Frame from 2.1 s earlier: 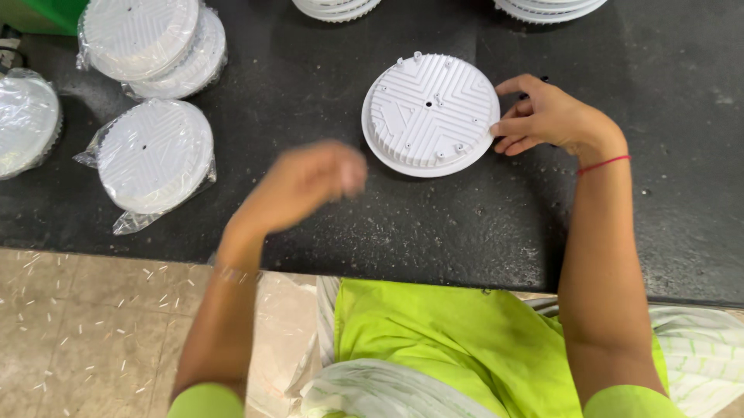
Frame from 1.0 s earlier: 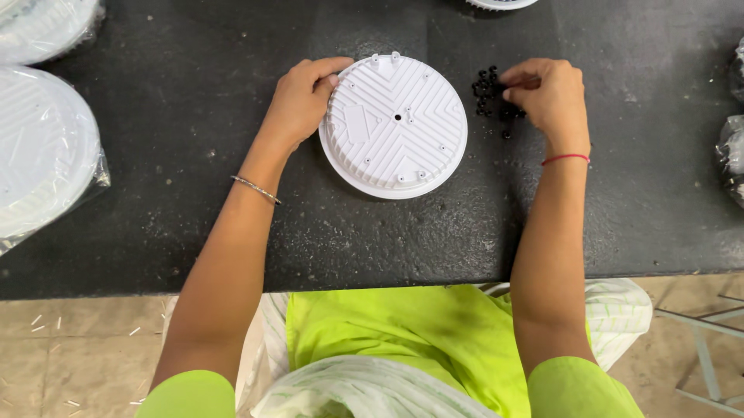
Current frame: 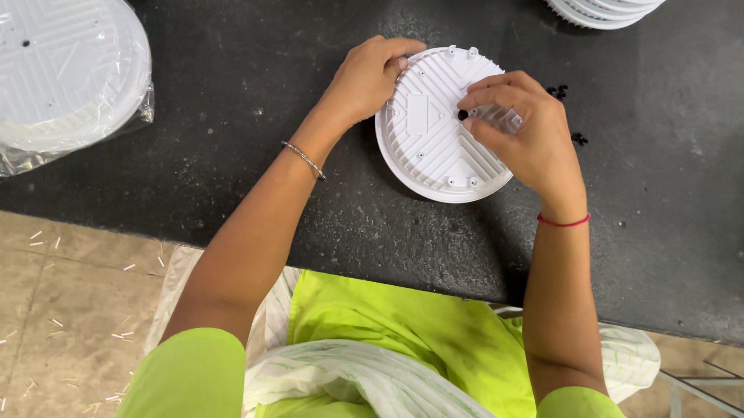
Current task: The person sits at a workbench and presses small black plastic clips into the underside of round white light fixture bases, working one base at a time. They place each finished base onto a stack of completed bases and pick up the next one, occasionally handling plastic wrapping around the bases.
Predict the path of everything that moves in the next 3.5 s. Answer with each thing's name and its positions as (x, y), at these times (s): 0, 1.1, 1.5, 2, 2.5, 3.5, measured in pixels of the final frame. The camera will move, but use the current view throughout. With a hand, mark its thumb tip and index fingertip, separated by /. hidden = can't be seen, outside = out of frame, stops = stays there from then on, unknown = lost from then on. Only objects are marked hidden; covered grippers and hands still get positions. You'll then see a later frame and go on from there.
white round ribbed fixture base: (450, 123) (451, 124) (449, 124) (449, 126) (449, 126) outside
small black plastic clip: (463, 115) (463, 116) (461, 117) (459, 117) (457, 118) outside
left hand: (404, 60)/(420, 48) (403, 61)/(420, 49) (403, 61)/(419, 49) (400, 45)/(409, 37) (375, 41)/(376, 54) outside
right hand: (469, 126)/(466, 101) (487, 123)/(476, 103) (486, 129)/(468, 114) (493, 139)/(463, 126) (504, 147)/(537, 104) (579, 75)/(579, 64)

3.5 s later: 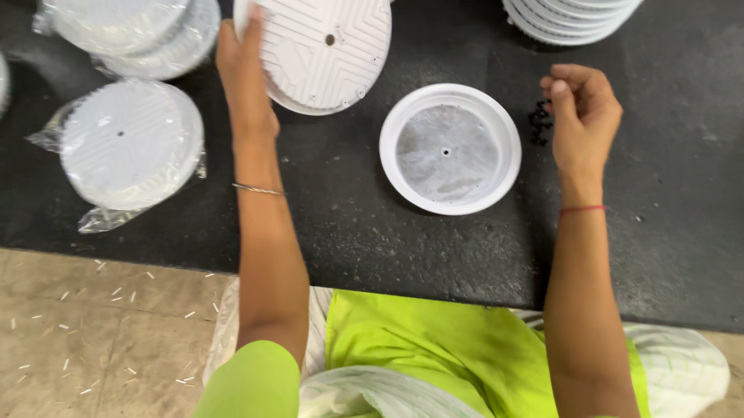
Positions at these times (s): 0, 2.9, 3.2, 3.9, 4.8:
right hand: (561, 83)/(558, 73) (578, 84)/(573, 74) (575, 88)/(568, 78) (613, 88)/(608, 77) (531, 140)/(515, 120)

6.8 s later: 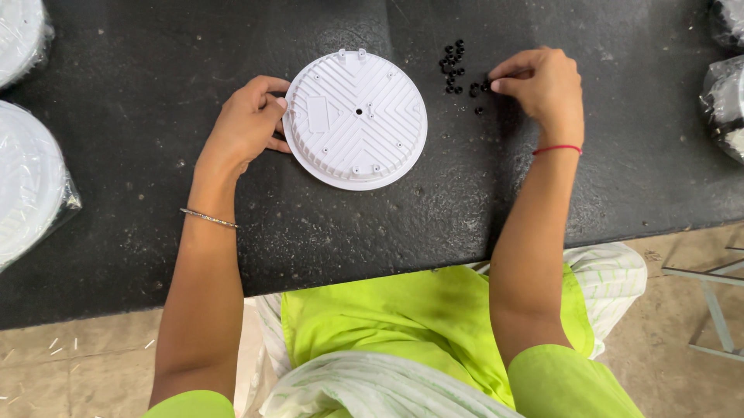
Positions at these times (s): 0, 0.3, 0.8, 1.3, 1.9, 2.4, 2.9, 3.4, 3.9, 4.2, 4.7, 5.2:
white round ribbed fixture base: (355, 120) (361, 117) (370, 112) stops
small black plastic clip: (487, 84) (476, 42) (363, 106) stops
left hand: (282, 102)/(288, 90) (284, 99)/(292, 88) (294, 94)/(299, 85) stops
right hand: (499, 87)/(501, 69) (479, 53)/(481, 38) (371, 103)/(366, 92) (373, 107)/(370, 97) (376, 101)/(364, 89) (371, 106)/(363, 94) (372, 107)/(365, 94) (377, 101)/(364, 89) (372, 108)/(362, 93) stops

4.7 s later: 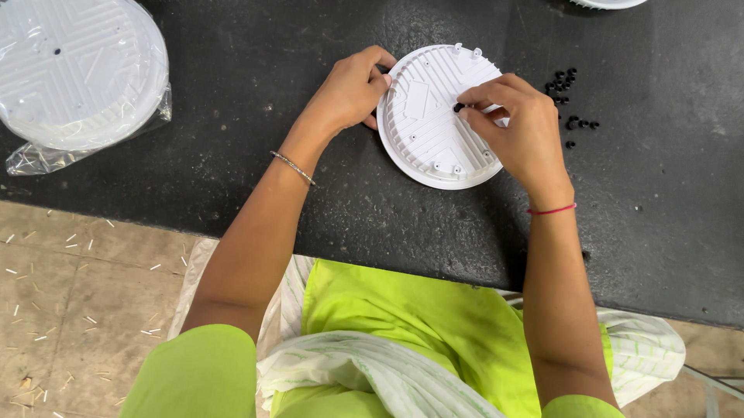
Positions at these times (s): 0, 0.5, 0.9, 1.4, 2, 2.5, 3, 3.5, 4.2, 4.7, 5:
right hand: (467, 113)/(464, 98) (464, 115)/(461, 98) (464, 113)/(461, 99) (479, 112)/(468, 98) (482, 123)/(461, 107) (486, 150)/(456, 111) (489, 150)/(456, 112) (491, 129)/(460, 108) (492, 133)/(457, 104) (486, 150)/(456, 105) (485, 146)/(458, 102)

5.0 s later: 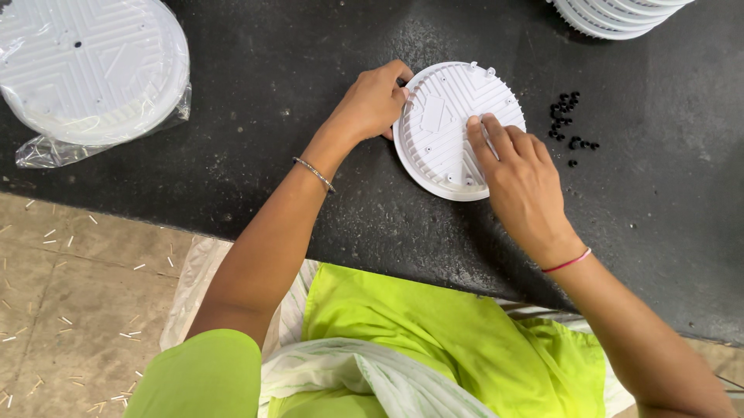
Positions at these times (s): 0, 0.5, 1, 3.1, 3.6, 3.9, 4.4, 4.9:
plastic-wrapped white fixture base: (94, 63) (94, 63) (94, 63) (94, 63) (314, 80) (490, 114) (491, 110) (492, 107)
left hand: (403, 87)/(410, 83) (402, 88)/(411, 82) (404, 89)/(411, 85) outside (244, 42)/(229, 47) (399, 39)/(392, 33) (408, 64)/(386, 81) (427, 41)/(420, 33)
right hand: (499, 161)/(476, 119) (506, 147)/(477, 127) (512, 156)/(476, 126) (646, 91)/(648, 70) (509, 118)/(497, 103) (559, 96)/(555, 86) (563, 95)/(556, 89) (572, 91)/(559, 77)

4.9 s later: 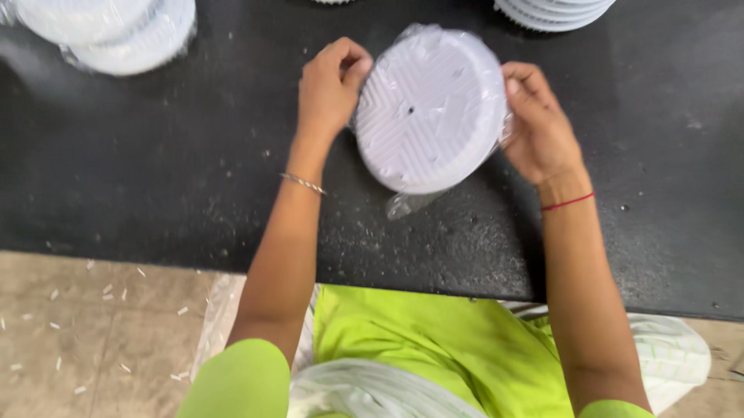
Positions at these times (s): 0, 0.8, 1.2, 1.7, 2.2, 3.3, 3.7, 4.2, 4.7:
plastic-wrapped white fixture base: (430, 111) (411, 133) (393, 134) (374, 149) (373, 147) (374, 139) (400, 111) (408, 92) (404, 109)
left hand: (374, 65)/(367, 59) (449, 121)/(442, 81) (441, 113)/(438, 87) (433, 111)/(435, 103) (444, 115)/(438, 107) (427, 161)/(427, 157) (423, 107)/(425, 102) (423, 86)/(422, 81) (448, 122)/(443, 95)
right hand: (513, 82)/(499, 72) (459, 131)/(456, 85) (455, 123)/(457, 112) (442, 126)/(437, 122) (446, 128)/(438, 121) (452, 119)/(440, 117) (471, 106)/(463, 101) (456, 117)/(463, 95) (490, 111)/(483, 101)

